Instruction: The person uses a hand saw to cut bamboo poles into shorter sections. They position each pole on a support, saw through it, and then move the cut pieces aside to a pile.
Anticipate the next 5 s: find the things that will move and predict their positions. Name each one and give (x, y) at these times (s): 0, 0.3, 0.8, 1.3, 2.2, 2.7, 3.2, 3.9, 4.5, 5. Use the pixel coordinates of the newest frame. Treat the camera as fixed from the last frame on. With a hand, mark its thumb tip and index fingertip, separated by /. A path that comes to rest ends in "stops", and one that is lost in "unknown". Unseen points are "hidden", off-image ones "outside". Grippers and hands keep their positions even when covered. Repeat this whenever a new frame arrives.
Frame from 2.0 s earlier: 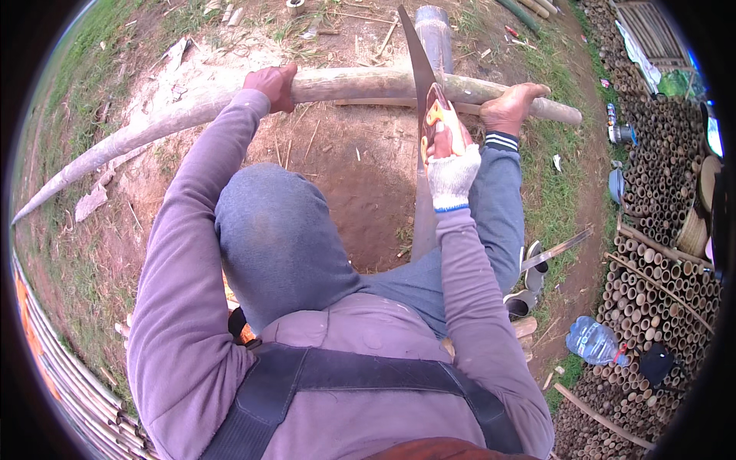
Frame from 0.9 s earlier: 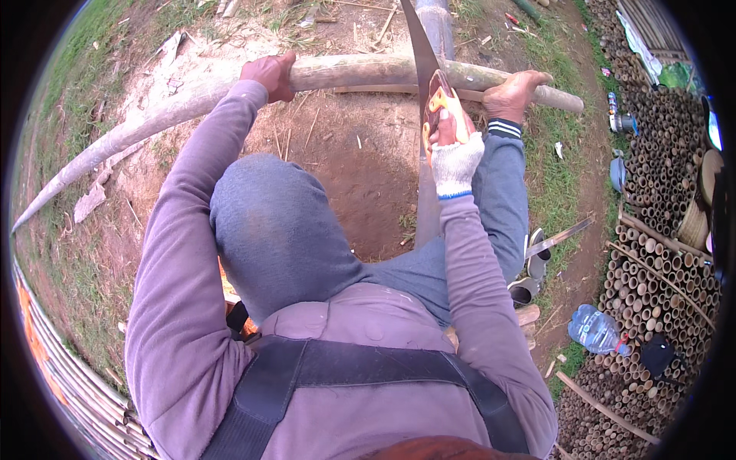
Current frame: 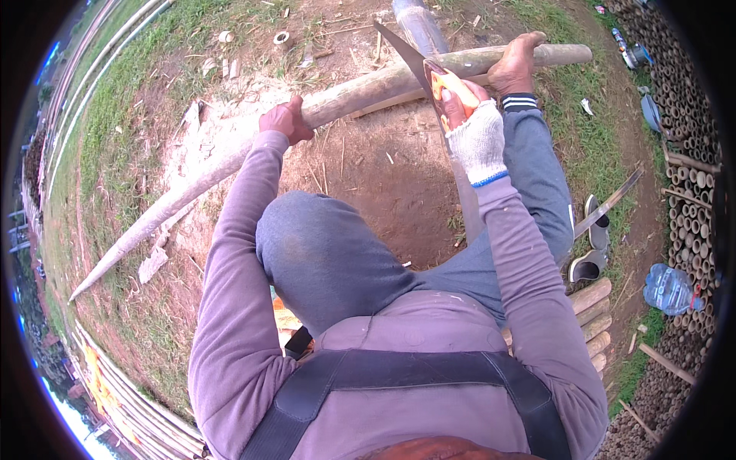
hand saw with orange handle: (429, 71) (468, 167) (466, 144) (434, 106) (419, 58) (427, 67) (440, 109) (420, 63) stops
long bamboo pole: (251, 144) (241, 154) (250, 142) (232, 155) (243, 147) stops
left hand: (307, 134)/(297, 106) (302, 138)/(290, 116) (312, 132)/(302, 112) (295, 140)/(284, 115) (309, 131)/(299, 108) (309, 133)/(298, 111) (304, 134)/(295, 105) (306, 135)/(298, 109) (307, 134)/(301, 114) (300, 133)/(295, 114)
right hand: (447, 91)/(458, 81) (490, 220)/(495, 212) (487, 202)/(492, 197) (451, 149)/(459, 148) (439, 80)/(453, 85) (447, 100)/(458, 103) (466, 154)/(472, 155) (447, 100)/(459, 106) (434, 84)/(449, 89) (431, 82)/(442, 88)

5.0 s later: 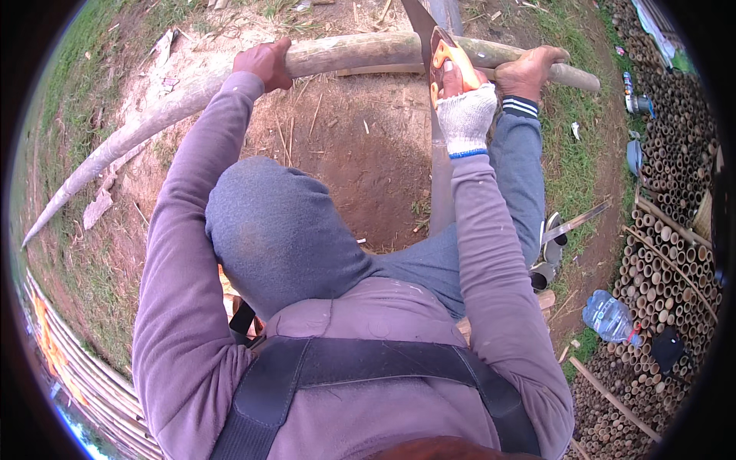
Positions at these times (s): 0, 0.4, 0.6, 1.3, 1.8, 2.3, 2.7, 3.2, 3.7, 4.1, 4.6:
hand saw with orange handle: (436, 40) (433, 47) (437, 36) (441, 51) (443, 46) (438, 43) (449, 70) (453, 89) (462, 118) (458, 126) (464, 121)
long bamboo pole: (215, 87) (212, 97) (209, 93) (211, 91) (215, 89) (216, 85) (223, 89) (220, 92) (220, 91) (223, 87) (230, 89)
left hand: (279, 80)/(279, 58) (282, 83)/(280, 65) (284, 85)/(280, 64) (284, 80)/(286, 47) (283, 84)/(282, 61) (288, 82)/(288, 59) (289, 79)/(291, 61) (283, 76)/(283, 57) (288, 84)/(283, 61) (293, 85)/(298, 54) (298, 75)/(299, 55)
right hand: (447, 65)/(454, 74) (451, 83)/(457, 87) (456, 29)/(463, 40) (448, 80)/(458, 86) (458, 57)/(474, 68) (458, 58)/(468, 72) (475, 94)/(478, 106) (486, 124)/(485, 132) (495, 174)/(496, 179) (473, 191)/(476, 190) (482, 183)/(485, 179)

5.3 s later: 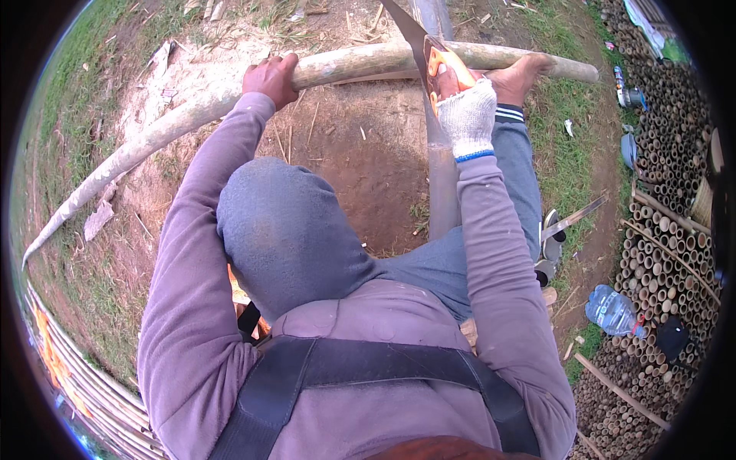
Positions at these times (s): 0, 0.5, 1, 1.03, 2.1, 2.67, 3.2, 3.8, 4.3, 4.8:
hand saw with orange handle: (427, 49) (427, 56) (425, 51) (423, 52) (424, 61) (423, 58) (422, 58) (431, 68) (424, 65) (424, 80)
long bamboo pole: (221, 101) (222, 100) (221, 101) (220, 99) (219, 102) (206, 107) (211, 104) (218, 101) (218, 102) (222, 108)
right hand: (442, 72)/(453, 82) (446, 82)/(453, 89) (442, 67)/(450, 77) (448, 84)/(455, 92) (441, 89)/(450, 92) (442, 95)/(449, 94) (435, 88)/(432, 95) (442, 104)/(439, 110) (430, 98)/(427, 106) (443, 127)/(431, 128)

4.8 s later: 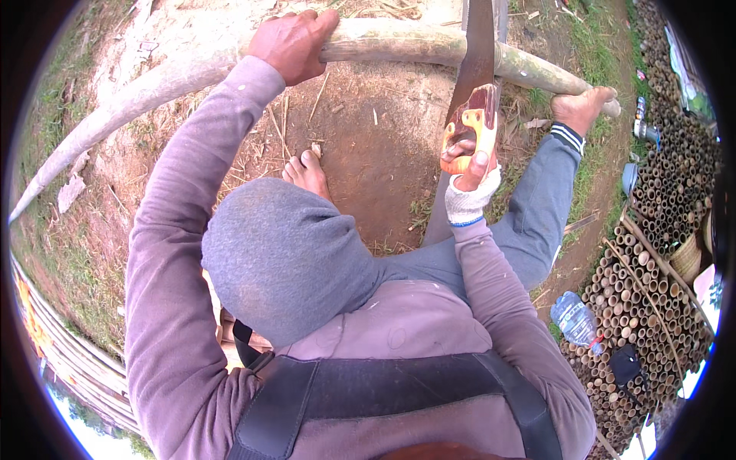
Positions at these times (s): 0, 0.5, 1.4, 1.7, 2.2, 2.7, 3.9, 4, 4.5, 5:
hand saw with orange handle: (475, 86) (483, 168) (486, 104) (488, 106) (482, 104) (477, 121) (489, 55) (486, 93) (482, 72) (489, 64)
long bamboo pole: (213, 67) (200, 61) (193, 63) (198, 62) (198, 64) (197, 65) (198, 59) (190, 67) (189, 66) (198, 59)
left hand: (315, 53)/(325, 21) (307, 53)/(320, 7) (305, 52)/(315, 5) (310, 56)/(322, 12) (313, 54)/(322, 9) (310, 53)/(322, 7) (312, 50)/(327, 2) (303, 53)/(318, 4) (304, 54)/(317, 5) (311, 53)/(326, 6)
right hand: (484, 152)/(465, 140) (486, 240)/(480, 231) (479, 156)/(477, 160) (476, 155)/(478, 159) (470, 152)/(472, 156) (467, 172)/(467, 177) (484, 85)/(480, 96) (480, 138)/(480, 140) (483, 105)/(481, 114) (490, 92)/(486, 103)

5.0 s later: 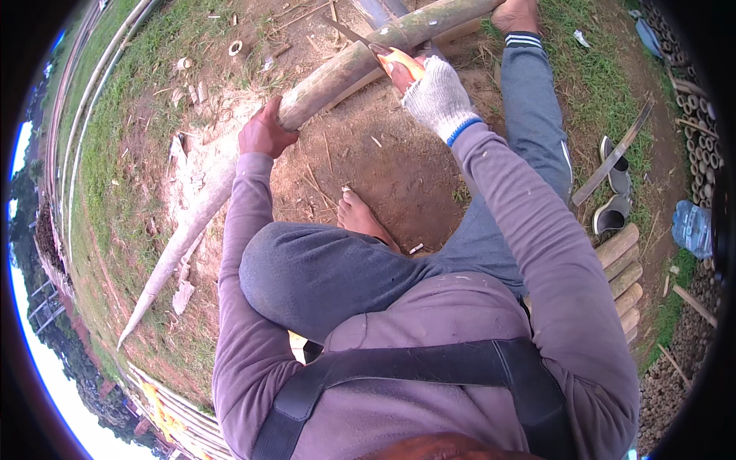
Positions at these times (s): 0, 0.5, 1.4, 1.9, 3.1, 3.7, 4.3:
hand saw with orange handle: (377, 49) (370, 45) (412, 102) (431, 114) (427, 109) (422, 107) (400, 77)
right hand: (392, 67)/(413, 74) (382, 57)/(403, 64) (437, 145)/(452, 148) (463, 174)/(478, 135) (457, 156)/(461, 127) (451, 152)/(454, 123) (408, 100)/(418, 83)

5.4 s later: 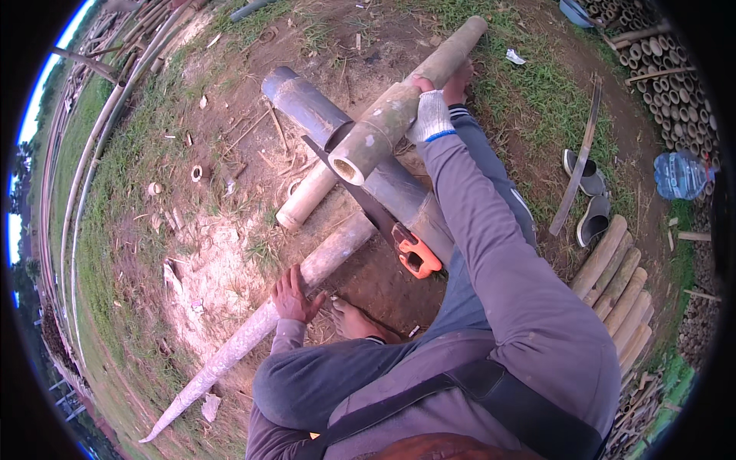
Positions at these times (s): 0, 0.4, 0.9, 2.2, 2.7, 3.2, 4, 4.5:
long bamboo pole: (260, 323) (377, 290) stops
short bamboo section: (408, 98) (592, 230) (618, 382) (613, 385) (613, 385) (613, 385) hidden hidden
left hand: (324, 296)/(294, 264) (283, 255)/(264, 232) (336, 132)/(344, 98) (286, 164)/(277, 133) (218, 187)/(203, 166) (245, 169)/(234, 139) (287, 245)/(267, 210) (277, 264)/(256, 239)
right hand: (415, 79)/(402, 80) (583, 211)/(565, 205) (600, 378)/(613, 378) (568, 408)/(566, 414) (563, 419)/(558, 424) (611, 367)/(606, 371) (461, 247)/(461, 220) (453, 242)/(455, 221)

